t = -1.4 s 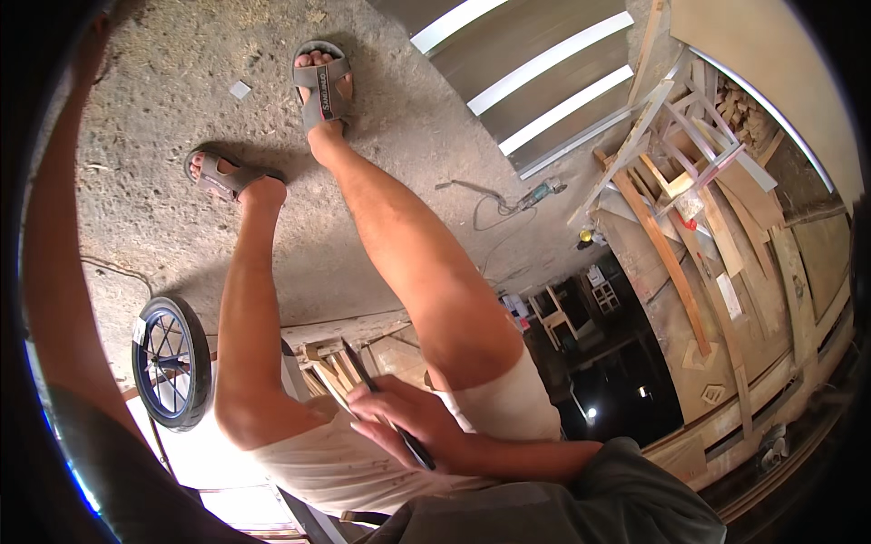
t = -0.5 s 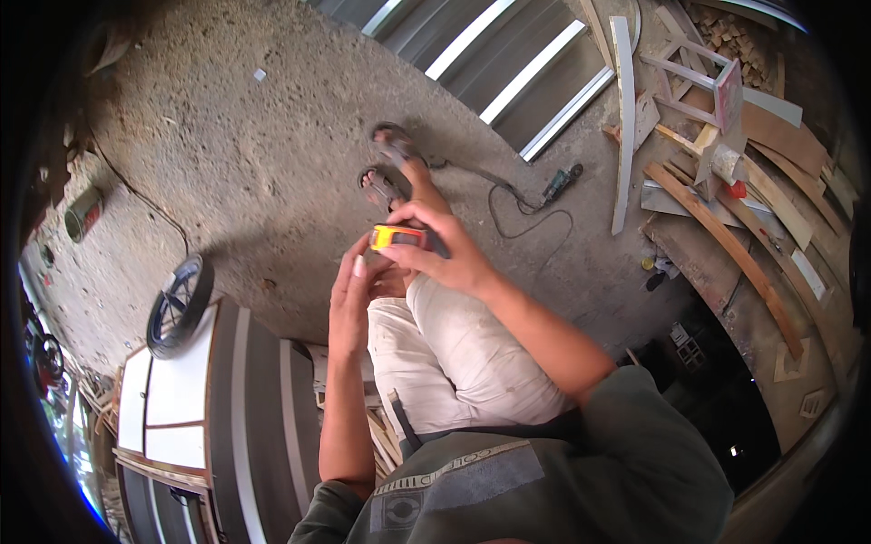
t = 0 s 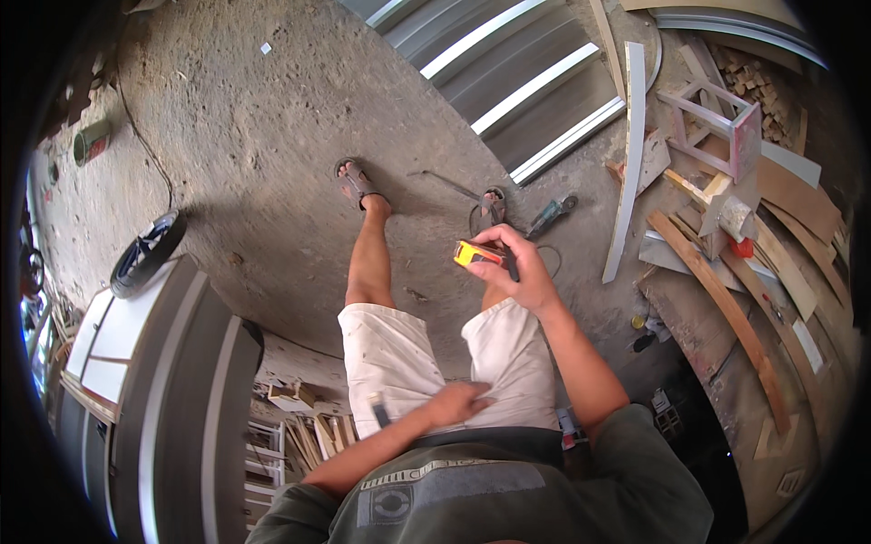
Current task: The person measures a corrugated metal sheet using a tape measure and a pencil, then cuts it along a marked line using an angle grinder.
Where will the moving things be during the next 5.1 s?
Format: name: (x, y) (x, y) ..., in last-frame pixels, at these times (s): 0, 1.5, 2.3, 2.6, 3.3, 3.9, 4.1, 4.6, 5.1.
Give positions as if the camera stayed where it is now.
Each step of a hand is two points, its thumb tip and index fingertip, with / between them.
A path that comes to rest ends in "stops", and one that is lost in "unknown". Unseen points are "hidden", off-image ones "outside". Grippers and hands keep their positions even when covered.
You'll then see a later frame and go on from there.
orange and black tape measure: (479, 254) (523, 99) (528, 106) stops
black pencil: (512, 262) (529, 97) (535, 106) (538, 147) (509, 137) (505, 136) stops
left hand: (492, 396)/(486, 385) (473, 127)/(465, 126) (473, 129)/(467, 123) (472, 128)/(467, 125) (473, 129)/(470, 132) stops
right hand: (473, 270)/(481, 246) (525, 102)/(523, 95) (523, 104)/(526, 98) (530, 138)/(527, 121) (488, 132)/(491, 131) stops

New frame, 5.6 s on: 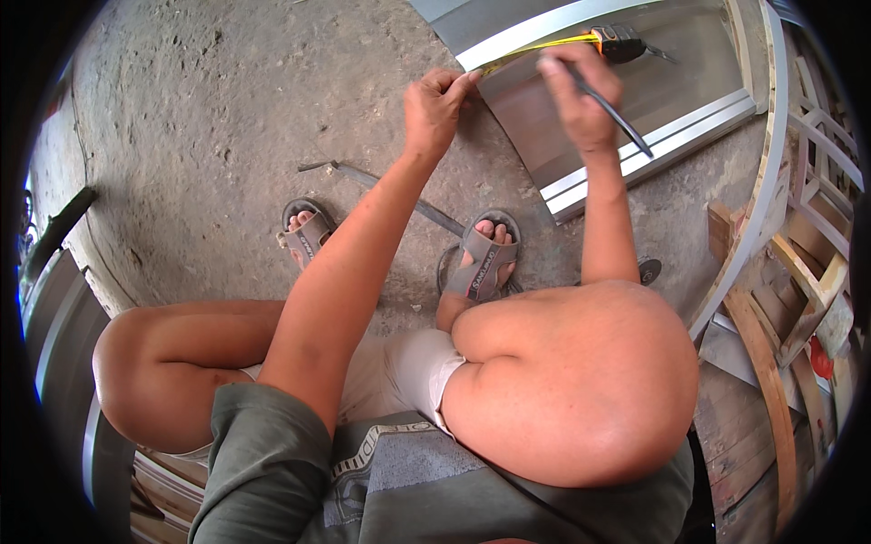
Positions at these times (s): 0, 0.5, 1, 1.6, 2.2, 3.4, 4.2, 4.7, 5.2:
orange and black tape measure: (619, 45) (610, 46) (601, 17) hidden hidden hidden outside outside outside
black pencil: (608, 109) (630, 90) (623, 65) hidden hidden hidden outside outside (603, 24)
left hand: (477, 76)/(470, 86) (479, 76)/(472, 73) (449, 27)/(443, 21) outside outside outside outside outside (444, 51)/(436, 50)
right hand: (551, 61)/(550, 55) (613, 59)/(599, 24) (607, 34)/outside outside outside outside outside outside (591, 1)/outside

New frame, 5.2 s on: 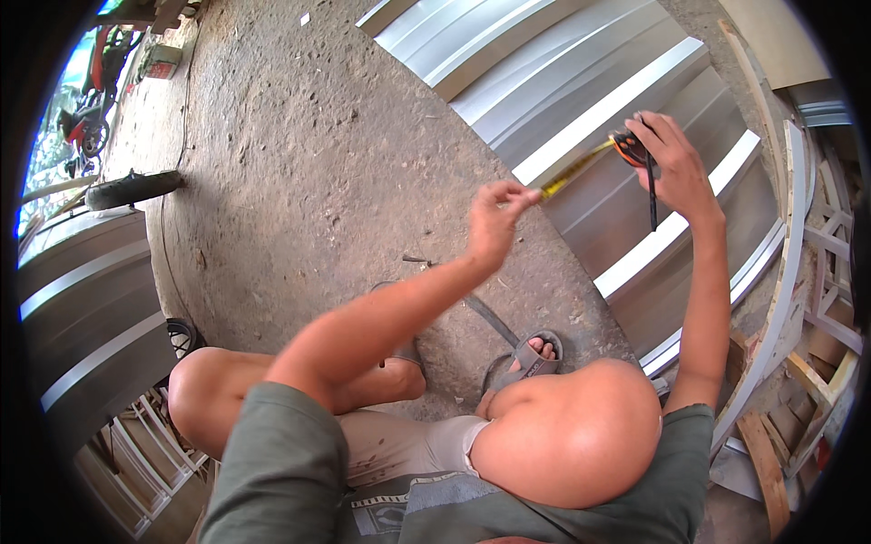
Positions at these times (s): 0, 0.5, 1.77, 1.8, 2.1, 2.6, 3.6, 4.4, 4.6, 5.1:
orange and black tape measure: (629, 148) (534, 16) (549, 43) (550, 43) (553, 36) (550, 35) (557, 32) (683, 420) (662, 430) (633, 425)
black pencil: (652, 188) (560, 39) hidden hidden hidden hidden (574, 60) (686, 432) (689, 421) (694, 394)
left hand: (535, 194)/(528, 191) (426, 77)/(422, 79) (429, 71)/(431, 75) (429, 71)/(430, 74) (430, 71)/(430, 74) (432, 72)/(433, 75) (466, 91)/(462, 118) (447, 55)/(445, 63) (455, 32)/(438, 61) (367, 94)/(359, 103)
right hand: (647, 166)/(635, 123) (535, 23)/(531, 6) (446, 69)/(449, 66) (446, 69)/(448, 66) (446, 72)/(450, 69) (449, 73)/(451, 69) (559, 42)/(560, 13) (679, 414)/(694, 413) (655, 424)/(665, 429) (682, 395)/(682, 395)

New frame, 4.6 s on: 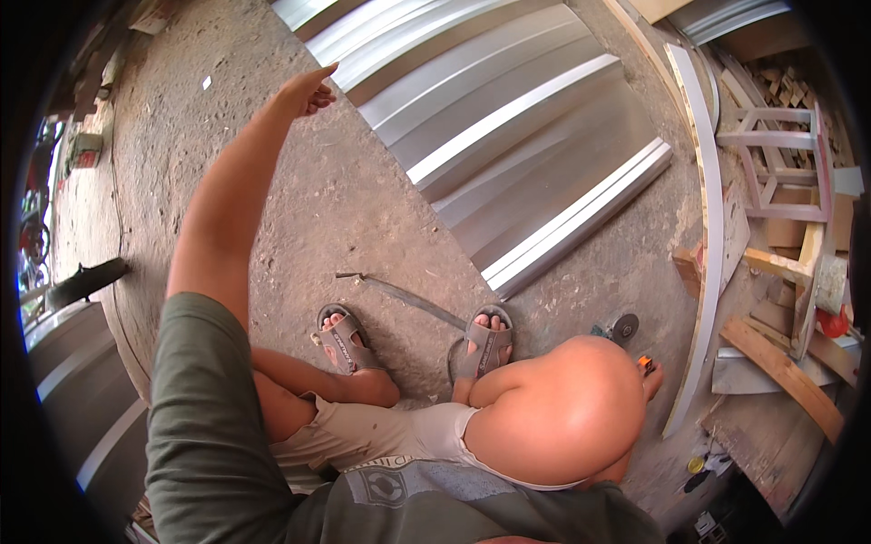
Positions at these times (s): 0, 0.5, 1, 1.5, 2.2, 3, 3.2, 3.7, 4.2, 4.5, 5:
orange and black tape measure: (645, 366) (616, 372) (616, 372) hidden hidden hidden hidden hidden hidden hidden hidden
black pencil: (665, 343) (662, 321) (660, 302) (631, 310) stops
corded angle grinder: (612, 332) (612, 332) (612, 332) (612, 332) (596, 253) (593, 260) (675, 311) (780, 403) (788, 396) (581, 257) (522, 218)
left hand: (338, 63)/(329, 93) (272, 138)/(267, 147) (305, 217)/(303, 221) (393, 252)/(381, 252) (499, 323)/(504, 294) (458, 352)/(470, 336) (408, 303)/(417, 293) (294, 156)/(290, 154) (327, 236)/(314, 230) (487, 307)/(494, 288) (512, 301)/(514, 289)
right hand: (637, 364)/(649, 364) (652, 328)/(653, 328) (647, 313)/(652, 322) (602, 377)/(589, 371) (582, 260)/(584, 243) (595, 276)/(585, 254) (663, 315)/(663, 305) (757, 407)/(786, 401) (778, 399)/(785, 393) (584, 250)/(585, 244) (582, 194)/(526, 189)

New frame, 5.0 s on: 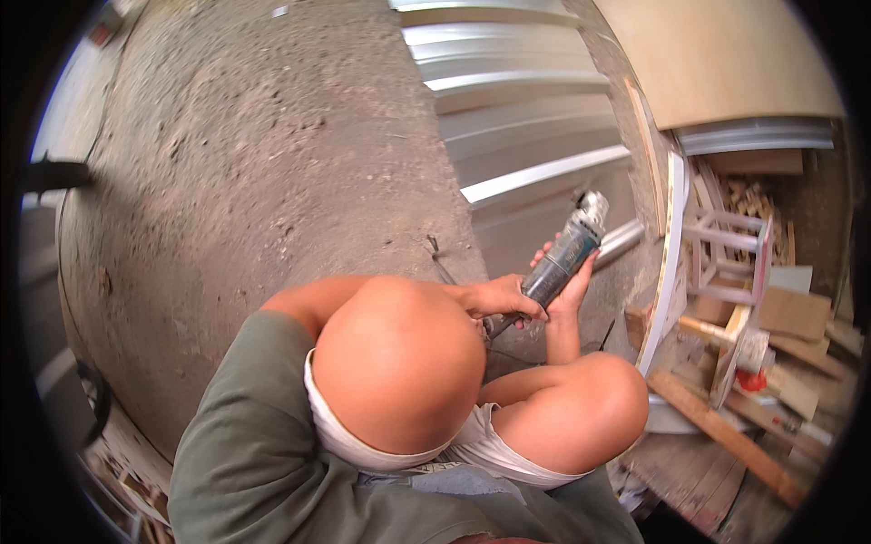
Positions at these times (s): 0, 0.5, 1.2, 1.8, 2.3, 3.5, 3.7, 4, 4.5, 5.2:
corded angle grinder: (563, 257) (571, 245) (550, 242) (537, 241) (536, 239) stops
left hand: (546, 319)/(540, 310) (556, 310)/(541, 309) (422, 161)/(437, 134) (435, 165)/(449, 143) (435, 165)/(450, 143) unknown
right hand: (601, 250)/(560, 236) (579, 231)/(568, 239) (540, 254)/(545, 242) (528, 254)/(535, 242) (526, 252)/(533, 239) (527, 253)/(534, 240) (526, 254)/(534, 240) (526, 252)/(533, 238) (525, 254)/(533, 239) (524, 247)/(534, 230)

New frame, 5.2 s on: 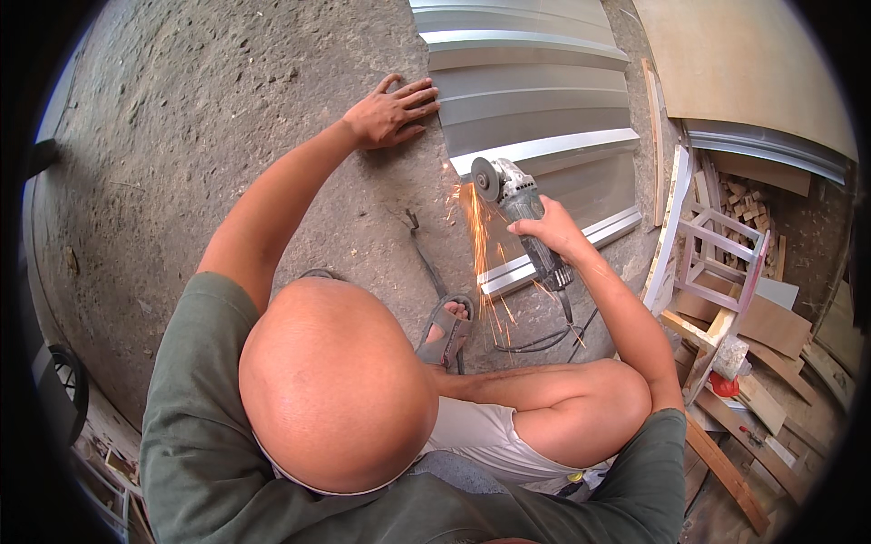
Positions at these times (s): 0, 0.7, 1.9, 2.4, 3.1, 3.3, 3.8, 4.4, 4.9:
corded angle grinder: (524, 216) (524, 209) (519, 197) (520, 196) (519, 189) stops
right hand: (513, 228)/(525, 208) (512, 222)/(532, 195) (509, 209)/(521, 194) (510, 207)/(526, 189) (506, 201)/(520, 188) stops

